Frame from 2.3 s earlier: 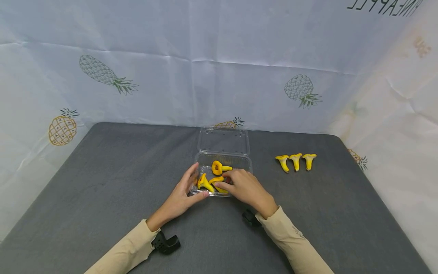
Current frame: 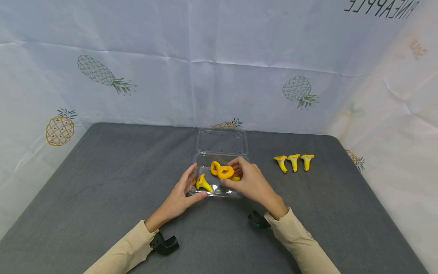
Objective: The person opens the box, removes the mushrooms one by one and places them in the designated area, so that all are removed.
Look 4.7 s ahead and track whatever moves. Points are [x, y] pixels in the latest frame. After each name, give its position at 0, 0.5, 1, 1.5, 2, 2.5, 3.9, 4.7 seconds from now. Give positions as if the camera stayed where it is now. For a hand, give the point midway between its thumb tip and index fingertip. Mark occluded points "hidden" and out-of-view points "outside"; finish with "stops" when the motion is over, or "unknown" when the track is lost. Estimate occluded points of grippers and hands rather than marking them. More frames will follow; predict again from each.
yellow chanterelle mushroom: [228, 174] [238, 171] [252, 171] [263, 176] [269, 175] [276, 175] [284, 179] [284, 181]
right hand: [224, 176] [235, 173] [249, 172] [262, 176] [268, 176] [274, 176] [287, 180] [288, 179]

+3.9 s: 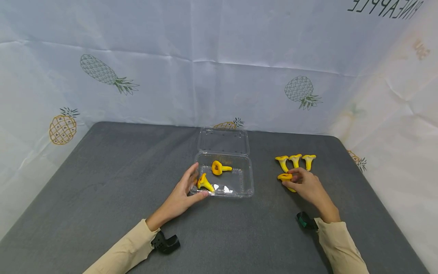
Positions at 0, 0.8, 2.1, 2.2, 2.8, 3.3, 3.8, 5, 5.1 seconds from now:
right hand: [288, 180] [290, 179] [264, 177] [260, 177] [233, 179] [222, 180] [212, 180] [199, 181] [199, 182]

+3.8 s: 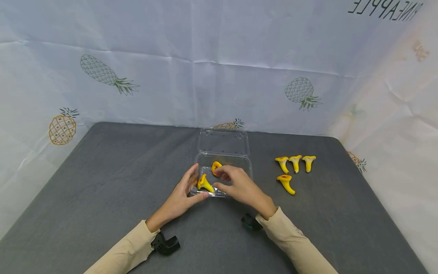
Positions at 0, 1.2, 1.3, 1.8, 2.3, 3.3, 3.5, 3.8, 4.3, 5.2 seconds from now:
yellow chanterelle mushroom: [205, 183] [203, 182] [203, 182] [205, 182] [208, 180] [234, 172] [241, 171] [248, 173] [261, 177] [287, 174]
right hand: [212, 181] [199, 181] [199, 182] [201, 182] [205, 180] [233, 171] [239, 171] [246, 172] [260, 178] [288, 173]

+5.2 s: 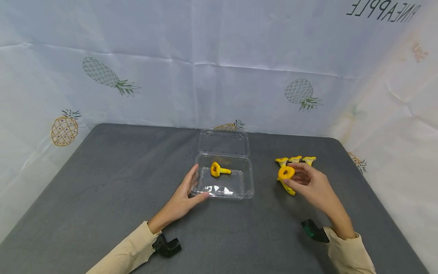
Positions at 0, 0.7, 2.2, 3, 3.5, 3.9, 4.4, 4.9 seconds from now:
yellow chanterelle mushroom: [287, 174] [298, 175] [299, 181] stops
right hand: [288, 174] [299, 172] [299, 178] [300, 179] [303, 178] [303, 178] [294, 178] [284, 181]

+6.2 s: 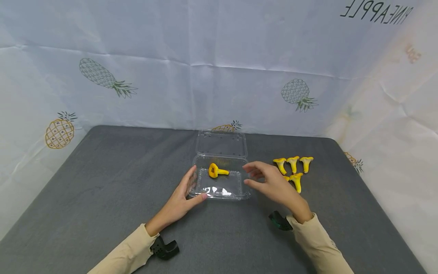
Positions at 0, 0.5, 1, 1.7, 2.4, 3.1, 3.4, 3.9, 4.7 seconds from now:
yellow chanterelle mushroom: [216, 171] [216, 171] [216, 171] [216, 171] [216, 172] [217, 176] [217, 176] [220, 175] [232, 169]
right hand: [245, 177] [235, 176] [226, 174] [217, 173] [213, 173] [213, 178] [213, 178] [216, 177] [228, 169]

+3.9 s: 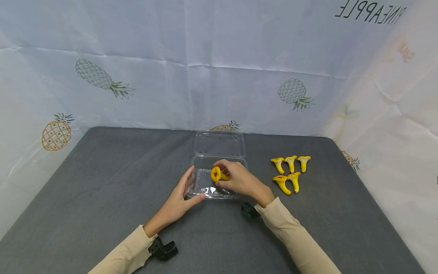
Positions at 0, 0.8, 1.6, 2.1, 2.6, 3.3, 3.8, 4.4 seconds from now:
yellow chanterelle mushroom: [218, 175] [230, 168] [247, 165] [261, 168] [280, 167] [298, 167] [307, 169] [311, 172]
right hand: [214, 177] [226, 169] [244, 165] [257, 169] [277, 168] [297, 166] [306, 168] [308, 170]

